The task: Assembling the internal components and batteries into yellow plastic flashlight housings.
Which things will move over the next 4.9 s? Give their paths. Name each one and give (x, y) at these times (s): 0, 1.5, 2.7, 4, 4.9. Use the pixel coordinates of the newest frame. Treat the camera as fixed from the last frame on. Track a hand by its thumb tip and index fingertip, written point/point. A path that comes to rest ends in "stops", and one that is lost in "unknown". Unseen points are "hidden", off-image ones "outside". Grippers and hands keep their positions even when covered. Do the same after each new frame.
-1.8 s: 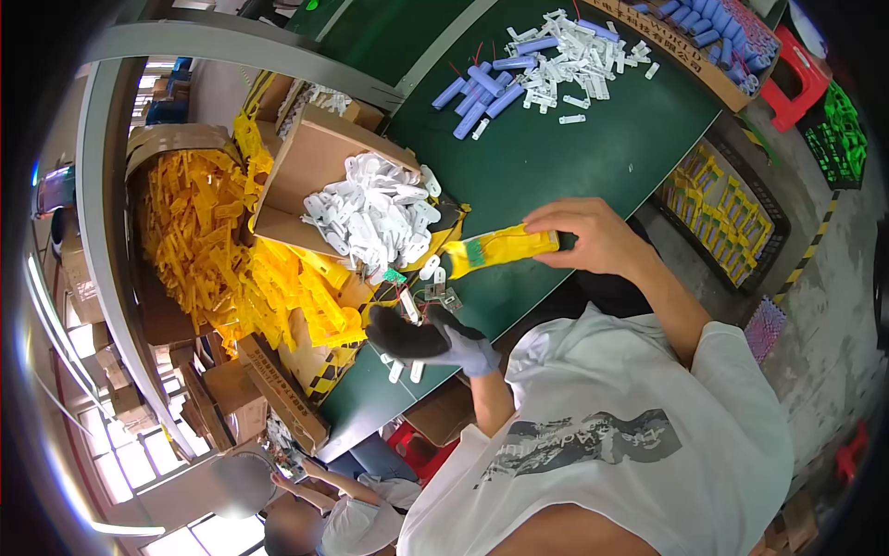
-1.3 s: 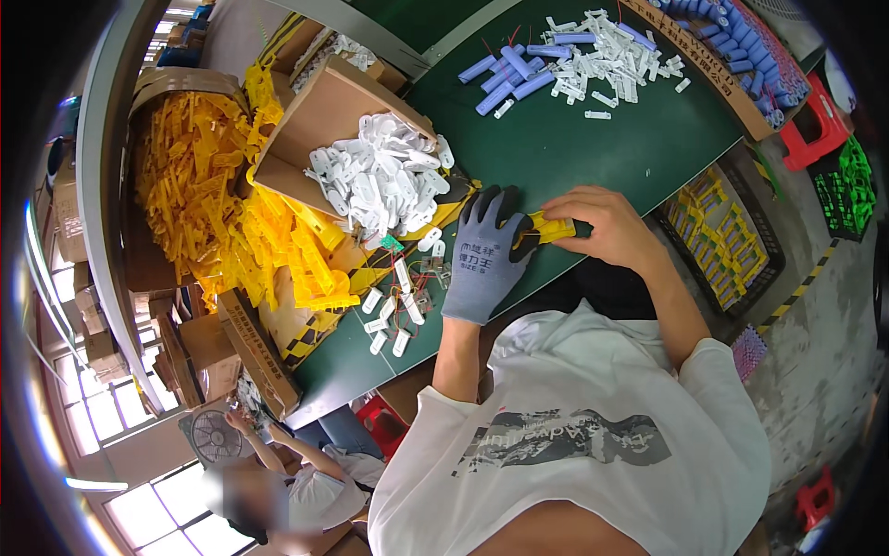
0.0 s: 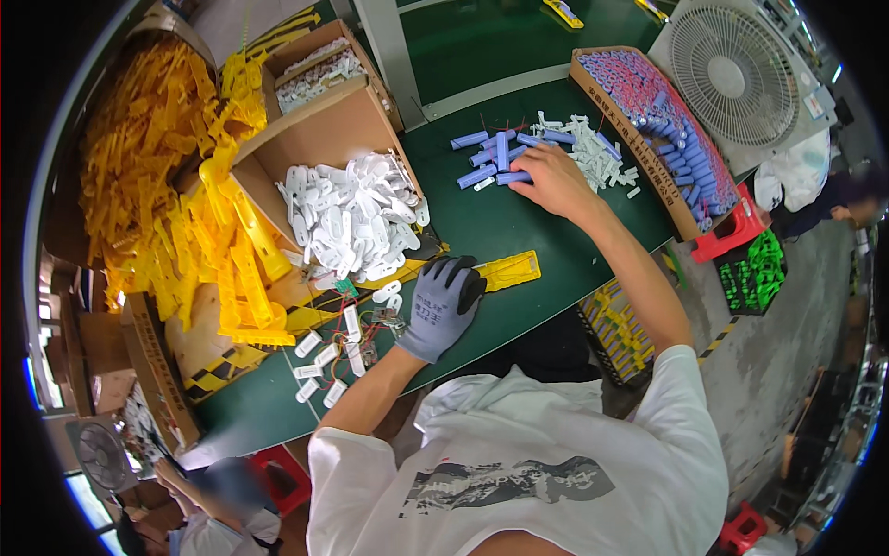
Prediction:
yellow flashlight housing: (495, 274) (483, 288) (487, 293) stops
purple cylindrical battery: (514, 178) (506, 278) (503, 288) stops
left hand: (479, 292)/(473, 271) (471, 299)/(471, 288) (475, 300)/(477, 284) stops
right hand: (517, 186)/(517, 169) (512, 290)/(514, 273) (525, 266)/(524, 255) (532, 288)/(538, 279) (534, 290)/(532, 268)

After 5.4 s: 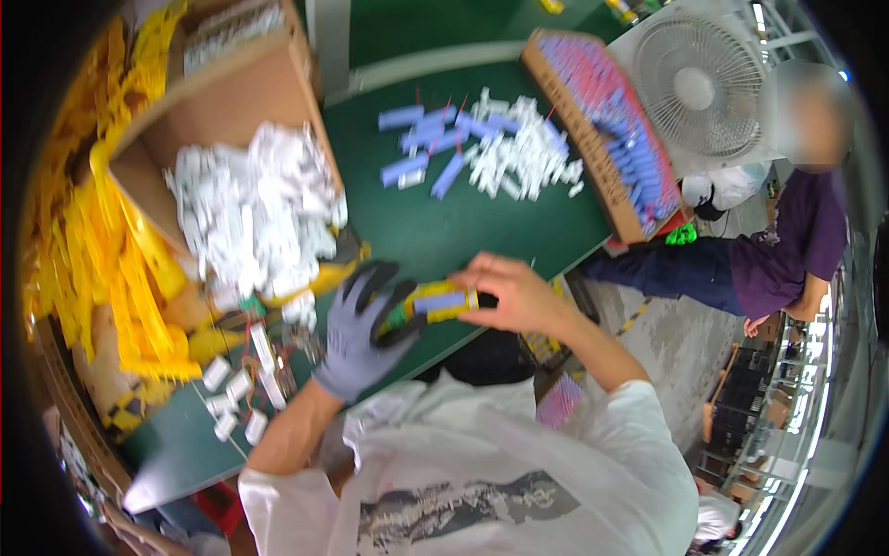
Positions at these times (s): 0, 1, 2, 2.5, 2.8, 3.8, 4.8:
yellow flashlight housing: (421, 303) outside stops
yellow flashlight housing: hidden (171, 281) (169, 312) (174, 333) (239, 375) (394, 377) (336, 362)
green circuit board with wired white LED module: hidden hidden hidden hidden (251, 306) (251, 306) (218, 297)
left hand: (413, 322)/(406, 283) (447, 331)/(443, 300) (159, 270)/(119, 261) (141, 296)/(111, 291) (213, 389)/(233, 355) (368, 391)/(383, 363) (303, 390)/(314, 354)
right hand: (469, 317)/(456, 279) (448, 1)/outside (400, 281)/(385, 258) (343, 311)/(331, 288) (365, 253)/(358, 232) (315, 288)/(298, 266) (233, 245)/(236, 235)

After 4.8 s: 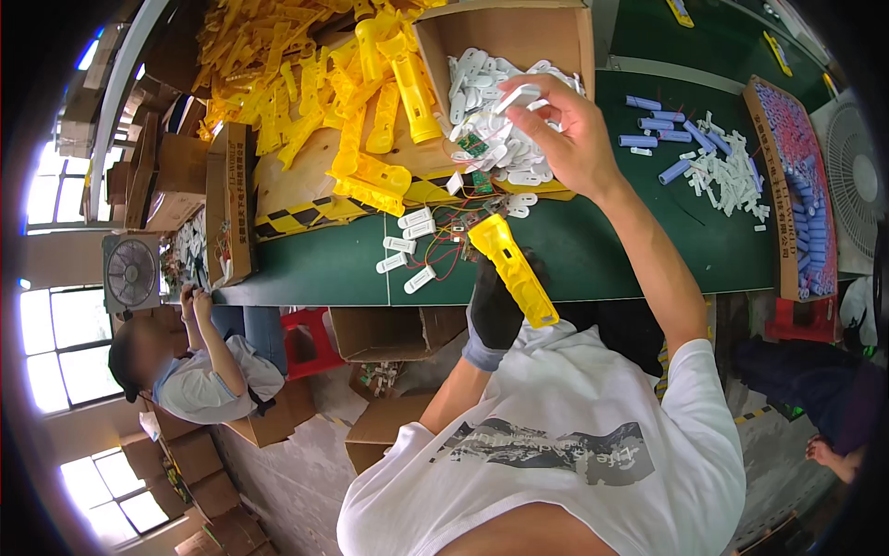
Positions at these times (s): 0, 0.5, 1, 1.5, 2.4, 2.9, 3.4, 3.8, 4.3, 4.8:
yellow flashlight housing: (514, 270) (474, 187) (507, 200) (592, 170) (495, 157) (569, 203) (580, 203) (588, 213) (603, 219) (610, 224)
green circuit board with wired white LED module: (474, 145) (570, 256) (591, 248) (591, 247) (648, 240) (631, 225) (615, 212) (620, 225) (636, 223) (622, 204)
left hand: (482, 266)/(508, 244) (504, 189)/(487, 157) (525, 200)/(513, 166) (598, 214)/(589, 176) (539, 177)/(508, 140) (590, 226)/(578, 179) (603, 211)/(595, 190) (602, 233)/(590, 189) (611, 244)/(592, 183) (599, 191)/(614, 176)
right hand: (513, 111)/(512, 109) (564, 242)/(566, 251) (586, 229)/(574, 211) (594, 232)/(590, 238) (639, 245)/(640, 234) (611, 192)/(617, 226) (622, 219)/(617, 205) (626, 229)/(624, 219) (642, 231)/(643, 222) (633, 210)/(633, 203)

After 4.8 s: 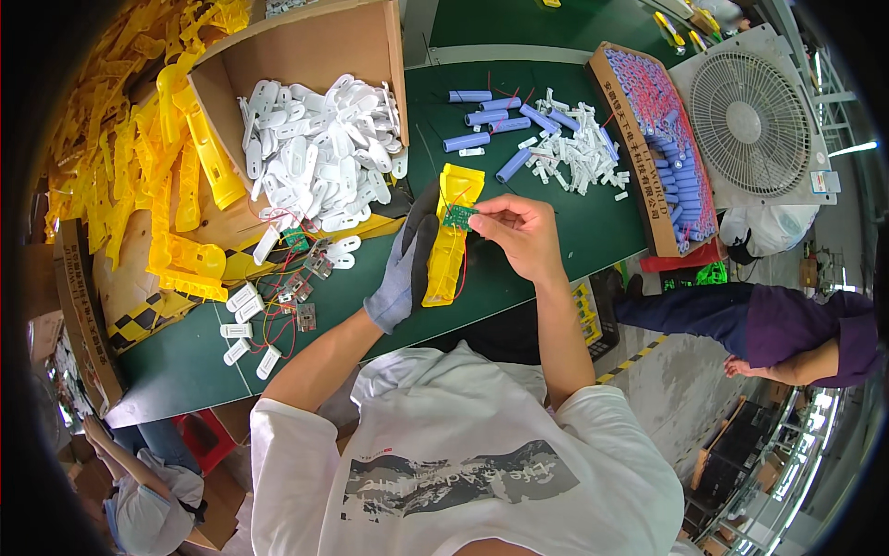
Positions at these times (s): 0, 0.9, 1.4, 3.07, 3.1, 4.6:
green circuit board with wired white LED module: (460, 217) (450, 218) (452, 221) (454, 224) (455, 224) (459, 235)
small white plastic switch piece: hidden hidden hidden (492, 238) (492, 238) (466, 233)
left hand: (429, 214)/(446, 186) (436, 218)/(446, 211) (437, 224)/(443, 213) (449, 222)/(455, 208) (449, 223)/(456, 209) (452, 244)/(457, 225)
right hand: (474, 222)/(472, 213) (463, 222)/(469, 230) (466, 223)/(466, 234) (473, 246)/(472, 240) (471, 247)/(471, 241) (466, 250)/(464, 224)

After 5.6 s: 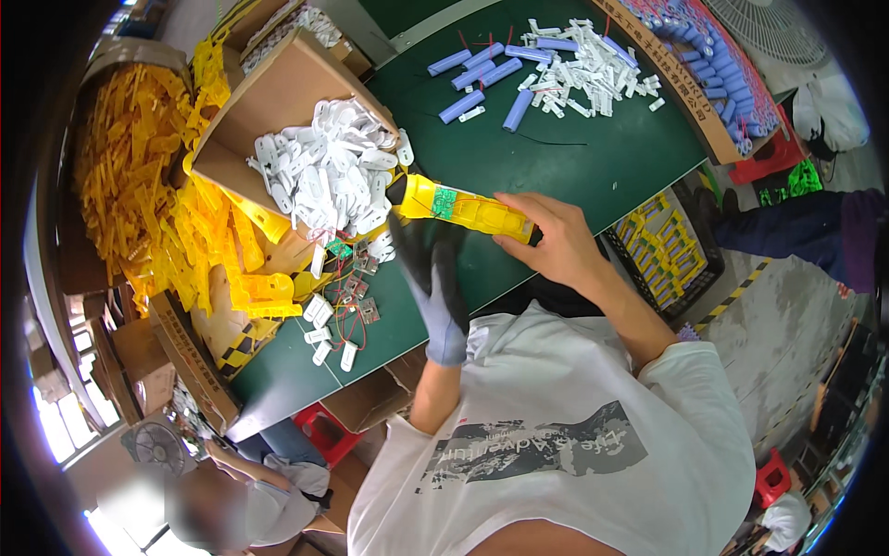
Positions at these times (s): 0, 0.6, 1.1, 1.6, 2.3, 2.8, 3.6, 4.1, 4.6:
yellow flashlight housing: (465, 210) (506, 219) (497, 218) (495, 214) (478, 224) (481, 222) (480, 221) (482, 219) (488, 212)
purple cylindrical battery: (518, 110) (518, 110) (518, 110) (501, 125) (492, 219) (498, 218) (492, 219) (496, 220) (508, 211)
green circuit board with wired white LED module: (444, 203) hidden hidden hidden hidden hidden hidden (461, 232) (467, 226)
left hand: (436, 254)/(390, 228) (497, 235)/(498, 203) (482, 233)/(482, 222) (481, 225)/(480, 214) (465, 230)/(465, 210) (470, 233)/(471, 222) (468, 236)/(470, 223) (474, 233)/(470, 211) (483, 229)/(479, 207)
right hand: (504, 240)/(501, 196) (525, 229)/(518, 204) (527, 233)/(519, 201) (512, 125)/(494, 118) (519, 221)/(504, 211) (525, 217)/(515, 208) (512, 224)/(502, 213) (515, 215)/(501, 190) (555, 120)/(560, 117)

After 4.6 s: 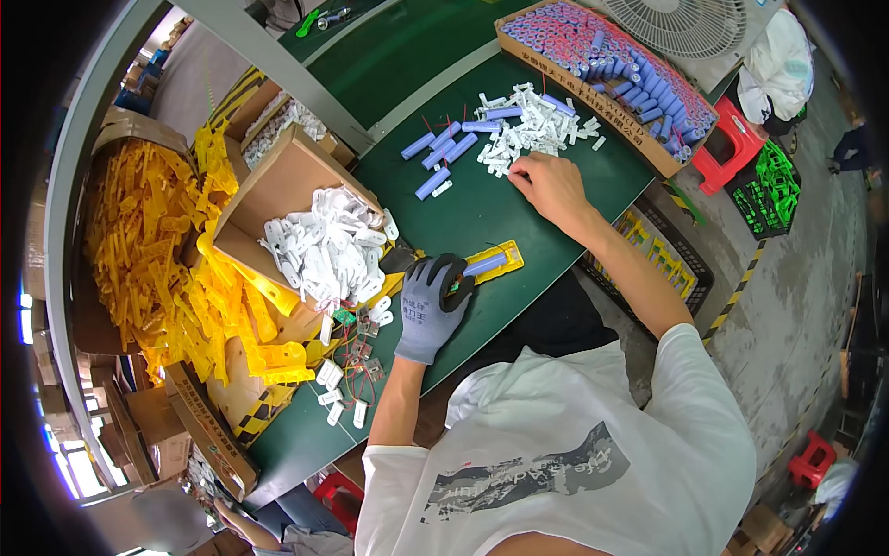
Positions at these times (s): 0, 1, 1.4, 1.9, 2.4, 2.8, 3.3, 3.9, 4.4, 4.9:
yellow flashlight housing: (469, 270) (473, 273) (472, 274) (471, 276) (478, 276) (477, 276) (520, 146) (393, 52) (378, 47) (378, 47)
purple cylindrical battery: (485, 265) (481, 269) (478, 268) (475, 270) (484, 268) (487, 270) (538, 149) (393, 53) (378, 55) (357, 59)
green circuit board with wired white LED module: (453, 285) (461, 287) (463, 286) (464, 288) (462, 294) (480, 226) (503, 138) hidden hidden hidden
small white plastic clip: (508, 171) (518, 257) (522, 254) (527, 263) (523, 257) (520, 268) (576, 174) hidden hidden hidden
left hand: (467, 285)/(461, 267) (471, 284)/(465, 266) (475, 286)/(470, 266) (477, 288)/(469, 267) (470, 292)/(469, 271) (461, 292)/(462, 272) (465, 298)/(459, 262) (504, 293)/(494, 261) (500, 279)/(491, 253) (255, 283)/(248, 284)
right hand: (515, 178)/(520, 175) (531, 258)/(525, 250) (527, 250)/(530, 243) (528, 255)/(527, 248) (526, 263)/(522, 246) (522, 287)/(512, 255) (559, 188)/(569, 161) (402, 67)/(421, 60) (411, 66)/(427, 51) (422, 205)/(431, 216)

